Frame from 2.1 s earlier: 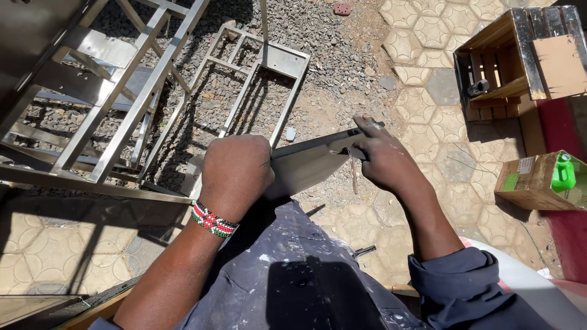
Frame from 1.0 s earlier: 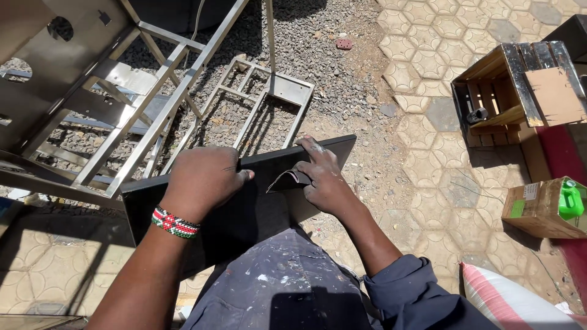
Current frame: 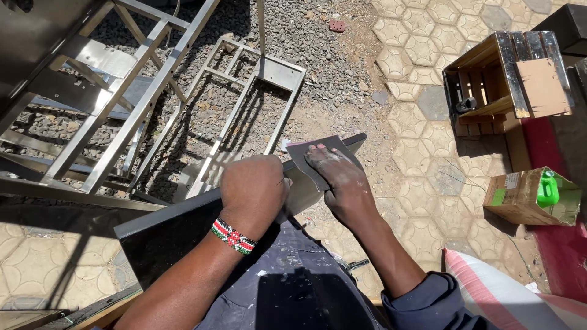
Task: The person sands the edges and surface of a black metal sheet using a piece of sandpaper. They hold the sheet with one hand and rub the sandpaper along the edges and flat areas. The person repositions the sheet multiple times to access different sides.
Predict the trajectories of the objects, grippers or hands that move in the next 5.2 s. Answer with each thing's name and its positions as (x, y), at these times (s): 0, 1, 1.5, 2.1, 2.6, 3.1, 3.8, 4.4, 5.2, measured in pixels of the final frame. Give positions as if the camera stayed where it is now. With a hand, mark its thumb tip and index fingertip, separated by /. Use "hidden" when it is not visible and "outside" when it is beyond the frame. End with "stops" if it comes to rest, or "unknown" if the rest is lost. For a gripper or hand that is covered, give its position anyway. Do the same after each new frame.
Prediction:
black rectangular panel: (238, 206) (240, 213) (243, 217) (240, 216) (236, 217) (231, 211) (185, 216) (187, 220) (182, 222)
folded sandpaper piece: (321, 160) (328, 169) (327, 172) (328, 166) (315, 176) (379, 141) (349, 143) (327, 167) (356, 138)
left hand: (280, 179)/(270, 181) (279, 181)/(277, 189) (288, 185)/(278, 182) (284, 189)/(273, 179) (276, 181)/(266, 146) (278, 191)/(268, 178) (275, 176)/(258, 167) (292, 177)/(280, 179) (290, 170)/(279, 171)
right hand: (331, 184)/(304, 158) (331, 198)/(309, 167) (331, 200)/(308, 173) (339, 193)/(313, 167) (314, 206)/(292, 179) (393, 161)/(381, 137) (353, 154)/(345, 138) (342, 193)/(323, 167) (366, 166)/(356, 140)

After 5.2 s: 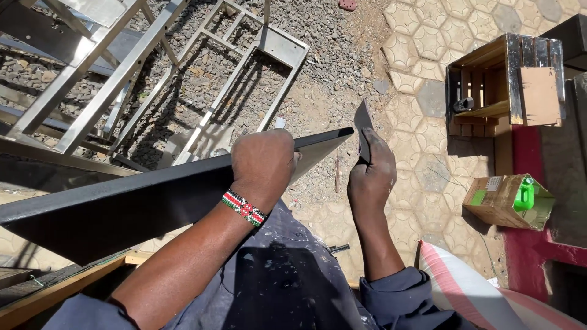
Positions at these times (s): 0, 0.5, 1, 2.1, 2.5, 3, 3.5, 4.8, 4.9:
folded sandpaper piece: (363, 128) (349, 138) (350, 139) (341, 145) (362, 139) (352, 125) (339, 132) (317, 150) (354, 135)
left hand: (291, 154)/(279, 154) (293, 156)/(283, 157) (292, 160)/(280, 160) (286, 155)/(272, 154) (278, 148)/(264, 148) (282, 150)/(265, 149) (282, 153)/(274, 156) (281, 159)/(271, 157) (289, 157)/(270, 155)
right hand: (370, 158)/(363, 131) (358, 165)/(349, 138) (364, 166)/(351, 139) (355, 167)/(341, 146) (369, 159)/(363, 138) (360, 158)/(359, 124) (354, 160)/(344, 129) (323, 181)/(312, 148) (360, 168)/(355, 139)

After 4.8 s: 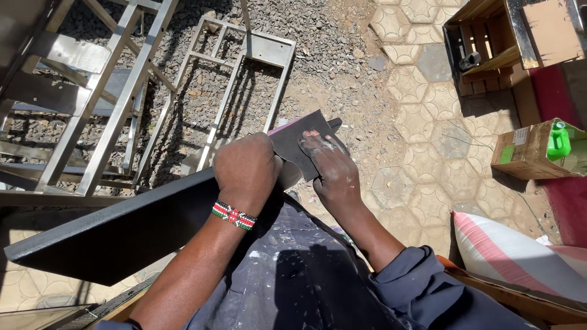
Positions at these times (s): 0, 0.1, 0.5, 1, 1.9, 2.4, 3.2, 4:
black rectangular panel: (179, 211) (173, 213) (175, 209) (166, 215) (168, 211) (178, 207) (180, 208) (185, 199)
folded sandpaper piece: (305, 142) (341, 119) (347, 128) (326, 163) (317, 138) (365, 134) (337, 141) (341, 133)
left hand: (272, 159)/(261, 159) (279, 155)/(260, 157) (280, 154)/(267, 157) (261, 147)/(258, 154) (278, 153)/(265, 153) (287, 156)/(268, 154) (287, 158)/(269, 156) (276, 167)/(260, 157)
right hand: (319, 171)/(299, 141) (355, 150)/(343, 122) (348, 146)/(337, 122) (331, 177)/(325, 158) (322, 161)/(295, 136) (356, 152)/(340, 123) (334, 163)/(314, 136) (341, 155)/(322, 124)

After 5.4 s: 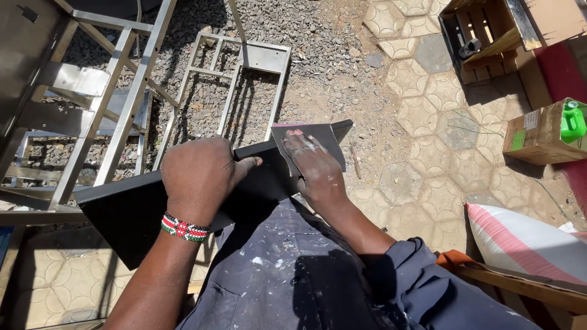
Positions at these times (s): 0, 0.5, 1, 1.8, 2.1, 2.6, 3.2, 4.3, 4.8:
black rectangular panel: (216, 188) (209, 185) (214, 183) (214, 182) (206, 183) (212, 183) (225, 178) (244, 163) (241, 166)
folded sandpaper piece: (307, 147) (355, 132) (358, 142) (309, 141) (356, 131) (377, 131) (393, 138) (289, 152) (283, 155)
left hand: (251, 163)/(220, 166) (266, 156)/(246, 153) (276, 155)/(253, 155) (271, 151)/(247, 151) (259, 151)/(236, 151) (265, 155)/(241, 156) (276, 152)/(251, 150) (240, 148)/(225, 116) (214, 142)/(173, 119)
right hand: (300, 169)/(286, 141) (347, 143)/(336, 117) (342, 159)/(336, 129) (306, 170)/(284, 139) (348, 146)/(334, 120) (369, 144)/(355, 117) (384, 145)/(371, 123) (297, 147)/(300, 140) (292, 149)/(293, 142)

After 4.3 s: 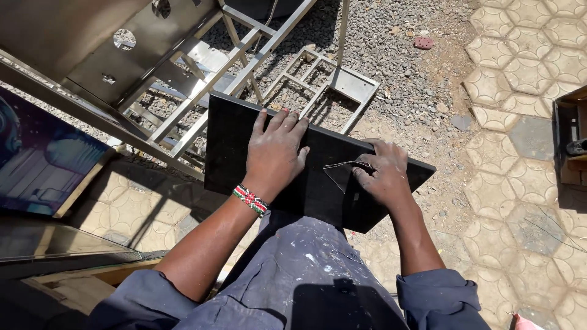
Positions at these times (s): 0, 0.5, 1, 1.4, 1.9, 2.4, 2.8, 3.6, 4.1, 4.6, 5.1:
black rectangular panel: (305, 167) (302, 168) (290, 167) (277, 168) (274, 165) (267, 169) (265, 170) (256, 175) stops
folded sandpaper piece: (347, 174) (341, 174) (350, 180) (375, 181) (357, 216) (354, 183) (408, 170) (385, 149) (391, 141) (362, 184) (354, 210)
left hand: (307, 152)/(307, 121) (289, 138)/(267, 108) (347, 147)/(327, 133) (349, 145)/(319, 136) (343, 139)/(315, 134) (352, 145)/(319, 145) (351, 143)/(312, 147) (355, 152)/(323, 152) (357, 151)/(323, 151) (361, 149)/(328, 151) (350, 143)/(319, 146)
right hand: (356, 172)/(362, 167) (351, 171)/(354, 166) (358, 176)/(362, 173) (387, 176)/(389, 174) (364, 206)/(365, 206) (357, 173)/(360, 177) (423, 175)/(419, 164) (384, 151)/(391, 132) (391, 146)/(392, 124) (378, 168)/(366, 163) (370, 202)/(359, 194)

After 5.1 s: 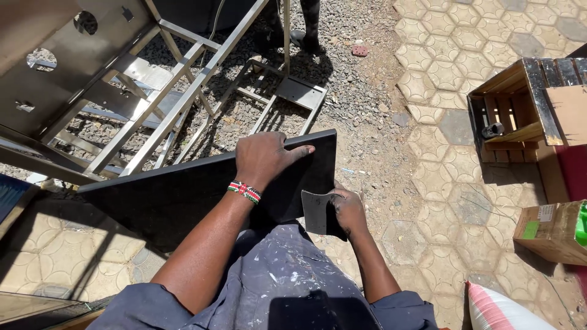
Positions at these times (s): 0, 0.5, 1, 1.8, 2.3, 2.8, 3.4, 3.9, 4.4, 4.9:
black rectangular panel: (220, 188) (220, 189) (224, 187) (304, 165) (274, 153) (206, 165) outside outside outside outside
folded sandpaper piece: (321, 213) (312, 184) (352, 171) (372, 176) (347, 140) (305, 102) (63, 185) outside outside outside
left hand: (311, 149)/(280, 155) (313, 153)/(291, 148) (292, 153)/(275, 142) (310, 206)/(312, 178) (204, 201)/(200, 224) (134, 292)/(149, 304) outside outside outside outside
right hand: (334, 202)/(323, 197) (321, 179)/(316, 176) (370, 168)/(367, 161) (353, 174)/(357, 174) (339, 125)/(336, 126) (275, 85)/(272, 71) (48, 186)/(80, 175) outside outside outside

